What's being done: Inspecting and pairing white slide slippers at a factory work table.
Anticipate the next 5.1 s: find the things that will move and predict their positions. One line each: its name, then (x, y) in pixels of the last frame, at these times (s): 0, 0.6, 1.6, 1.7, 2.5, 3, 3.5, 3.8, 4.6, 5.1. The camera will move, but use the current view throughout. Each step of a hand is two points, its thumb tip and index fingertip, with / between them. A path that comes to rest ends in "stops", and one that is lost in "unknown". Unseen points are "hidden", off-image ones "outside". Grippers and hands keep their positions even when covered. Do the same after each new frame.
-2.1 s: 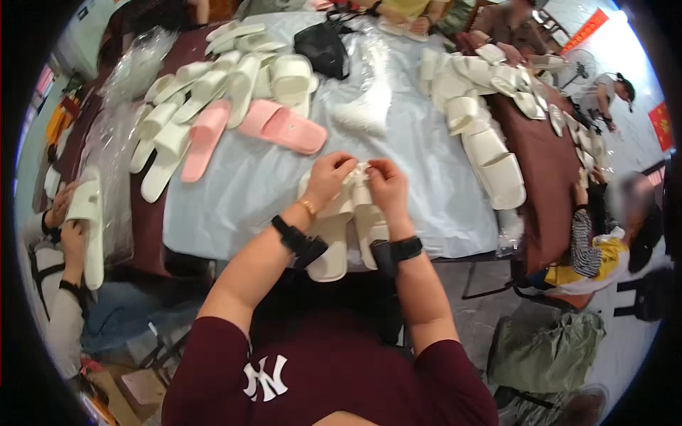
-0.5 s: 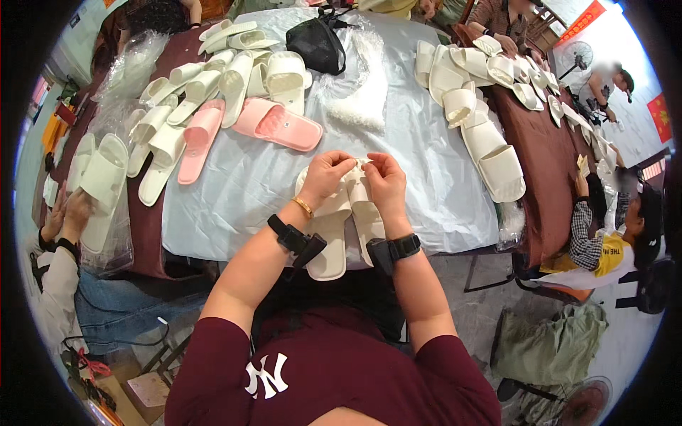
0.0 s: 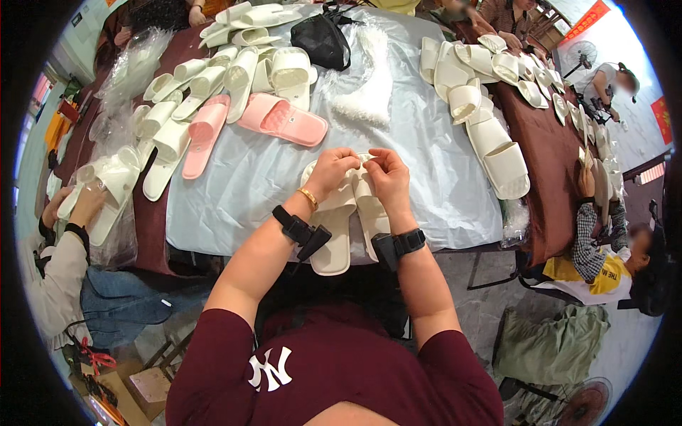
pair of white slide slippers: (350, 213) (348, 219) (347, 220) (352, 217) (233, 85) (232, 115) stops
white slide slipper: (490, 138) (490, 138) (490, 138) (490, 138) (485, 141) (484, 146) (367, 182) (322, 174) (324, 207) (324, 210)
white slide slipper: (506, 168) (506, 168) (506, 168) (506, 168) (500, 169) (509, 178) (437, 201) (408, 198) (375, 212) (382, 216)
left hand: (355, 163)/(358, 167) (357, 167)/(356, 171) (362, 160)/(362, 158) (345, 138)/(346, 136) (257, 122)/(253, 104) (311, 175)/(311, 157) (330, 181)/(339, 177) (267, 161)/(283, 160) (344, 203)/(327, 167) (366, 209)/(365, 163)
right hand: (370, 162)/(370, 153) (366, 167)/(366, 159) (391, 162)/(390, 156) (412, 165)/(409, 160) (508, 186)/(511, 185) (522, 200)/(522, 198) (465, 208)/(461, 200) (462, 203)/(455, 196) (385, 166)/(393, 156) (375, 125)/(375, 113)

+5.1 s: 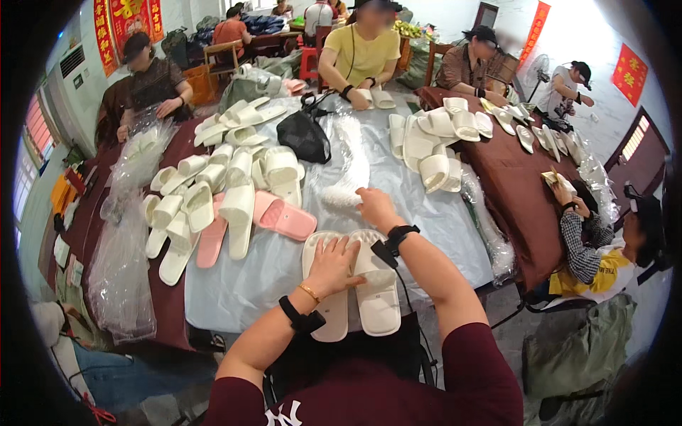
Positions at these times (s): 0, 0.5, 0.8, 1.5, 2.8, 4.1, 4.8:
thin white plastic tie: hidden hidden (362, 193) (370, 276) (391, 310) (363, 283) (351, 261)
left hand: (365, 280)/(358, 241) (367, 281)/(363, 242) (368, 280)/(362, 242) (370, 279)/(363, 243) (334, 282)/(324, 259) (326, 238)/(315, 237) (346, 229)/(342, 227)
right hand: (362, 206)/(361, 195) (363, 200)/(362, 198) (363, 200)/(363, 198) (375, 269)/(373, 269) (399, 309)/(403, 308) (366, 287)/(371, 291) (345, 303)/(349, 301)

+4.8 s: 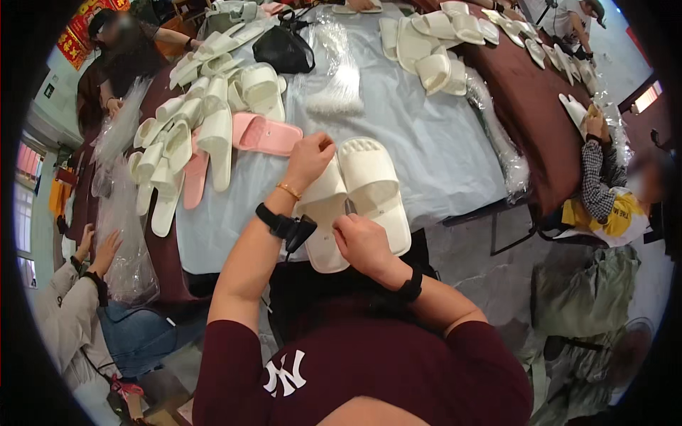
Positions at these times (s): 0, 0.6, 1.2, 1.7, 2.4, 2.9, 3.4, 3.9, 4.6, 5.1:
thin white plastic tie: (341, 181) (347, 171) (361, 169) (349, 152) (345, 155) stops
left hand: (332, 145)/(328, 144) (339, 149)/(336, 149) (368, 149)/(368, 150) (348, 158)/(348, 159) (339, 152)/(341, 150) stops
right hand: (338, 230)/(342, 228) (366, 215)/(367, 213) (368, 210)/(368, 206) (354, 155)/(348, 151) (353, 156)/(350, 155) stops

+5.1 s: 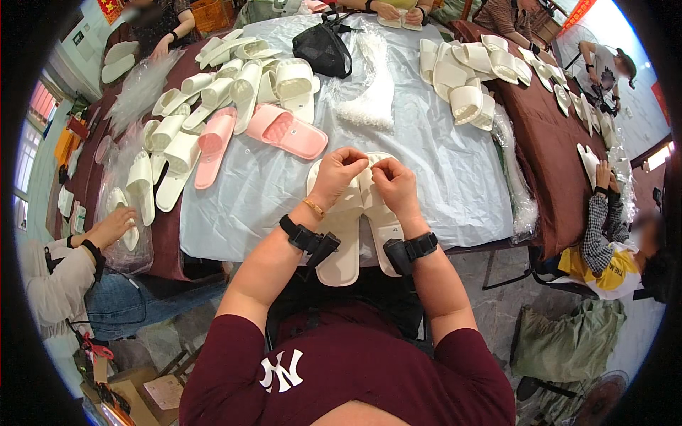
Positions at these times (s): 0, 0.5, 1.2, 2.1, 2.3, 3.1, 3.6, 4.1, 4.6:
white slide slipper: (337, 222) (337, 222) (337, 222) (337, 222) (337, 222) (337, 222) (337, 222) (332, 222) (325, 196)
white slide slipper: (386, 215) (386, 215) (386, 215) (386, 215) (386, 215) (386, 215) (386, 215) (387, 211) (367, 227)
left hand: (365, 162)/(367, 160) (366, 165)/(368, 164) (371, 168)/(372, 166) (373, 167)/(371, 164) (375, 171)/(372, 169) (372, 173)/(372, 173) (374, 172)/(369, 167) (369, 234)/(354, 216) (351, 210)/(345, 200)
right hand: (375, 170)/(375, 170) (376, 171)/(376, 172) (376, 172)/(376, 173) (380, 171)/(379, 170) (381, 173)/(380, 173) (377, 176)/(378, 175) (382, 174)/(383, 172) (424, 176)/(421, 172) (415, 185)/(410, 185)

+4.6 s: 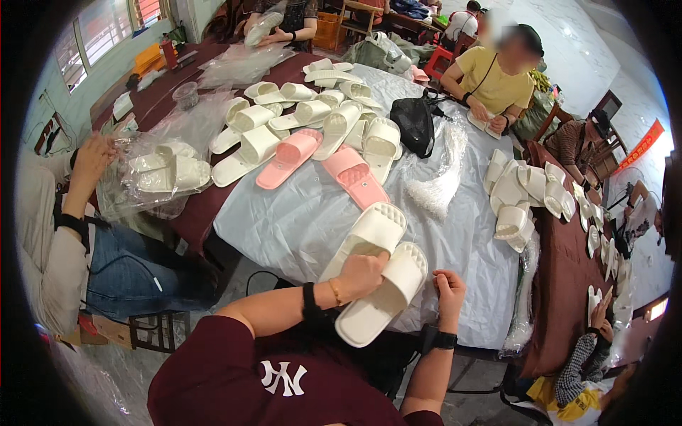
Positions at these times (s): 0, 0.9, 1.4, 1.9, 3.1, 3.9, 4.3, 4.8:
white slide slipper: (362, 251) (317, 127) stops
white slide slipper: (385, 293) (326, 143) stops
white slide slipper: (510, 222) (510, 222) (514, 225) (510, 258) (407, 278) (394, 246) (393, 250) (368, 257)
white slide slipper: (524, 233) (524, 233) (526, 233) (519, 268) (377, 254) (392, 277) (386, 279) (417, 291)
left hand: (380, 273)/(379, 263) (312, 250)/(311, 235) (294, 267)/(292, 260) (313, 269)/(313, 262) (368, 286)/(381, 261) (357, 256)/(358, 243) (356, 259)/(356, 245) (348, 258)/(347, 241)
right hand: (439, 275)/(435, 274) (495, 244)/(504, 247) (509, 238)/(511, 238) (510, 286)/(512, 280) (427, 283)/(423, 274) (403, 271)/(414, 261) (393, 273)/(389, 277) (432, 264)/(435, 262)

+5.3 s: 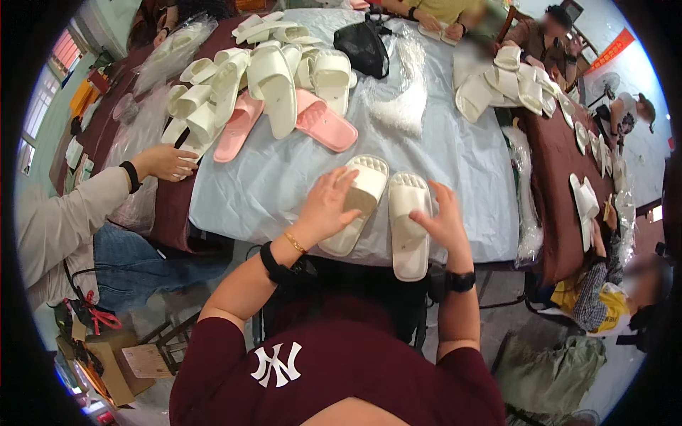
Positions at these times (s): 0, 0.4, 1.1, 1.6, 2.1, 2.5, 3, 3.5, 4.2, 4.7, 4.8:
white slide slipper: (410, 225) (400, 211) stops
thin white plastic tie: hidden hidden hidden hidden (411, 132) (415, 141) (425, 182) (413, 194) (401, 171) (346, 197) (350, 201)
left hand: (359, 212)/(356, 173) (389, 205)/(381, 170) (390, 208)/(400, 166) (389, 211)/(404, 172) (384, 206)/(397, 168) (381, 210)/(396, 172) (390, 210)/(403, 170) (408, 199)/(407, 193) (393, 180)/(393, 176) (341, 193)/(345, 193) (342, 200)/(347, 201)
right hand: (414, 215)/(433, 184) (404, 198)/(419, 176) (429, 135)/(430, 138) (428, 142)/(429, 142) (418, 133)/(420, 134) (421, 140)/(421, 141) (432, 187)/(432, 189) (420, 201)/(419, 204) (410, 144)/(406, 140) (413, 147)/(410, 139) (415, 147)/(412, 138)

